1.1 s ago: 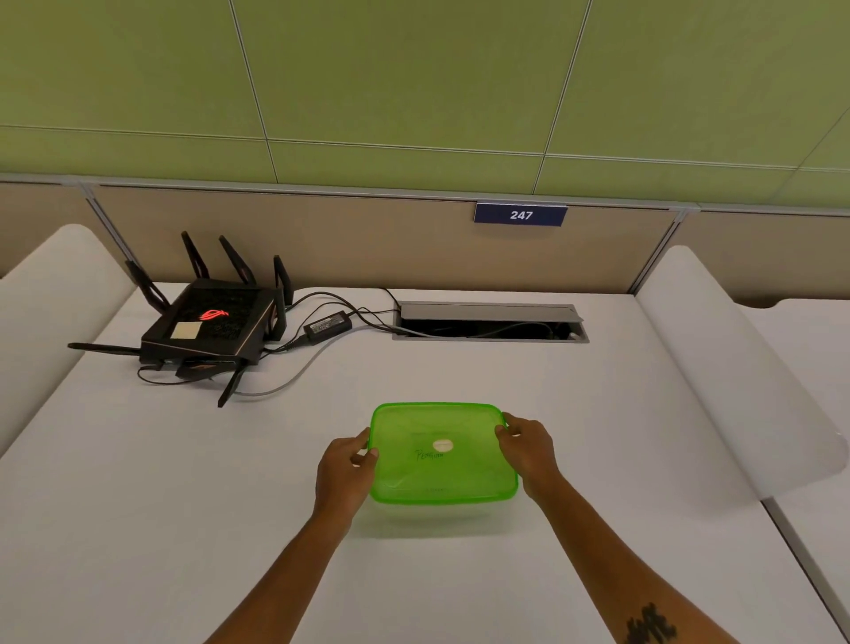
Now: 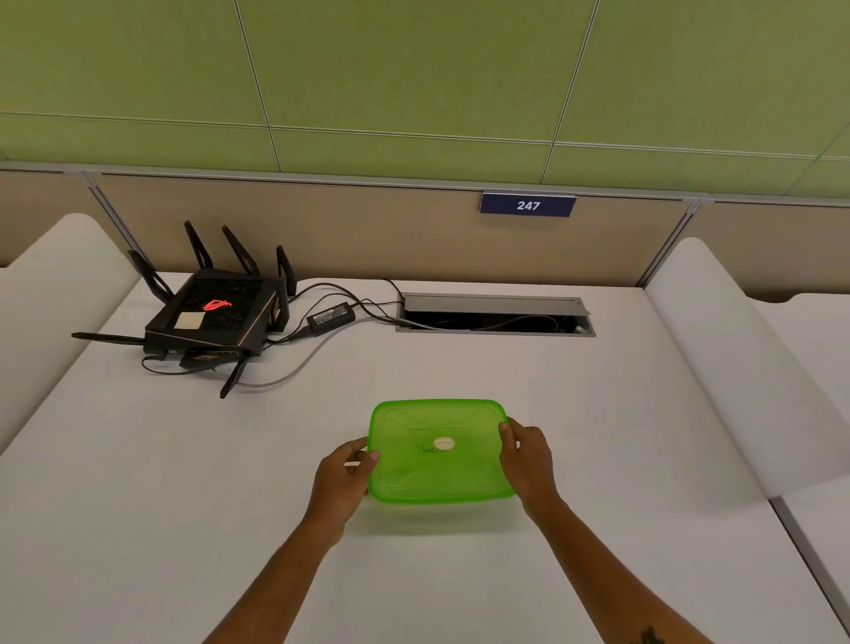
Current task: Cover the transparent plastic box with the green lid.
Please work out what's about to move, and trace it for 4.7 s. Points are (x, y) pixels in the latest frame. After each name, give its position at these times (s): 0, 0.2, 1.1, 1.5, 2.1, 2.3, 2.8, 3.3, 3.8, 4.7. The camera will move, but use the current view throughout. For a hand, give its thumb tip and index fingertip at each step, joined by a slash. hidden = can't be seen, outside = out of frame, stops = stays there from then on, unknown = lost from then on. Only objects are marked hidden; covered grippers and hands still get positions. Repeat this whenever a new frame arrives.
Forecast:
left hand: (374, 453)/(373, 444) (373, 452)/(372, 451) (380, 469)/(373, 458) (378, 475)/(373, 460) (379, 473)/(372, 459) (379, 473)/(372, 461) (381, 468)/(371, 461) (375, 389)/(378, 429) (374, 390)/(376, 423) (364, 464)/(376, 466)
right hand: (506, 428)/(499, 438) (507, 428)/(498, 440) (510, 425)/(504, 427) (505, 424)/(505, 439) (506, 423)/(512, 453) (505, 424)/(511, 450) (507, 425)/(511, 449) (496, 387)/(501, 429) (491, 388)/(507, 424) (508, 441)/(509, 461)

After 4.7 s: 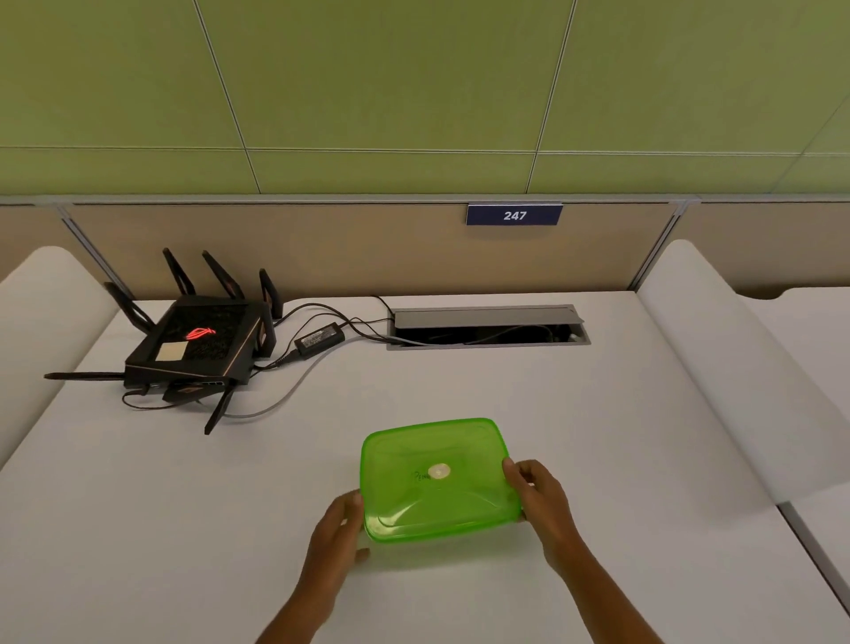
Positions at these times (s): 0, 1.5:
green plastic lid: (438, 479) (433, 380)
transparent plastic box: (438, 503) (434, 401)
left hand: (358, 497)/(372, 498) (382, 394)/(358, 383)
right hand: (507, 464)/(510, 485) (490, 386)/(505, 385)

